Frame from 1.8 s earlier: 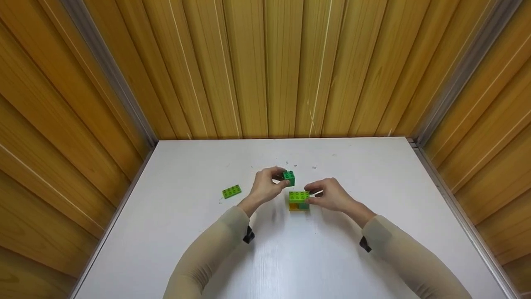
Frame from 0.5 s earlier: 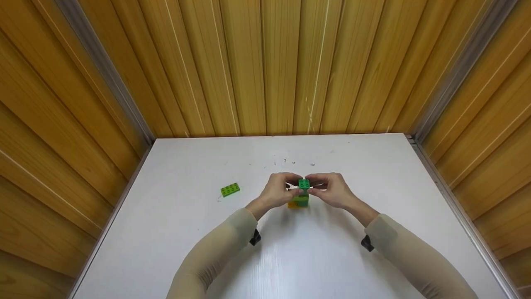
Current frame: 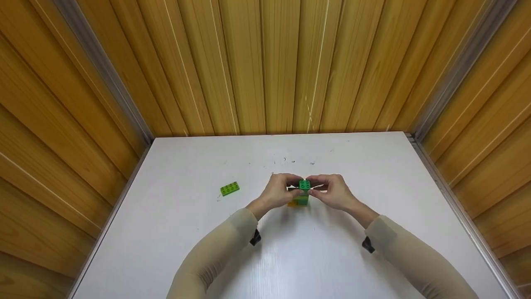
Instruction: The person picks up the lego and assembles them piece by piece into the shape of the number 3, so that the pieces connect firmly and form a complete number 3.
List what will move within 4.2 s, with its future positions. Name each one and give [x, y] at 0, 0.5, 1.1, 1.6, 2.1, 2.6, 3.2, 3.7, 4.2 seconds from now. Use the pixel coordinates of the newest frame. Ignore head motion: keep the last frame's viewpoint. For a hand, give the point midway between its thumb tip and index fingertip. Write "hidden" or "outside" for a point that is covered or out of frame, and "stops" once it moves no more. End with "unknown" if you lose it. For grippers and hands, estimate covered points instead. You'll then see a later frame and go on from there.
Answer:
left hand: [309, 189] [308, 190] [308, 191] [298, 188] [282, 183] [265, 182] [246, 185] [237, 189] [234, 192]

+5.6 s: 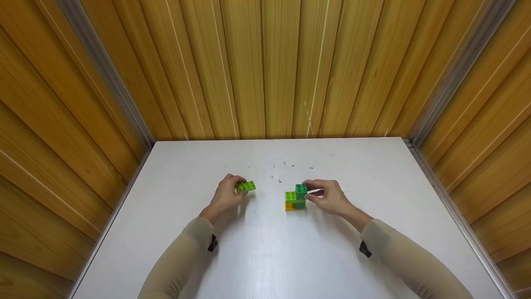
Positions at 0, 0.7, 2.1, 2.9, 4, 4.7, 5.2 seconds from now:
flat lime green lego plate: [245, 187] [261, 183] [297, 182] [296, 186] [295, 183] [296, 178] [294, 172]
left hand: [251, 189] [268, 187] [302, 186] [302, 190] [298, 188] [296, 185] [294, 180]
right hand: [308, 194] [308, 193] [306, 186] [307, 189] [306, 187] [308, 181] [308, 177]

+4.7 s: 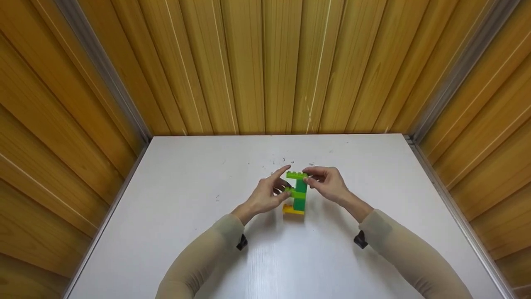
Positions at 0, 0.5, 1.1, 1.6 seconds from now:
dark green square lego brick: [301, 185] [300, 179] [299, 172] [295, 171]
flat lime green lego plate: [297, 175] [295, 170] [295, 164] [290, 164]
yellow and green lego stack: [296, 203] [296, 197] [296, 190] [293, 187]
left hand: [296, 182] [294, 177] [292, 172] [288, 172]

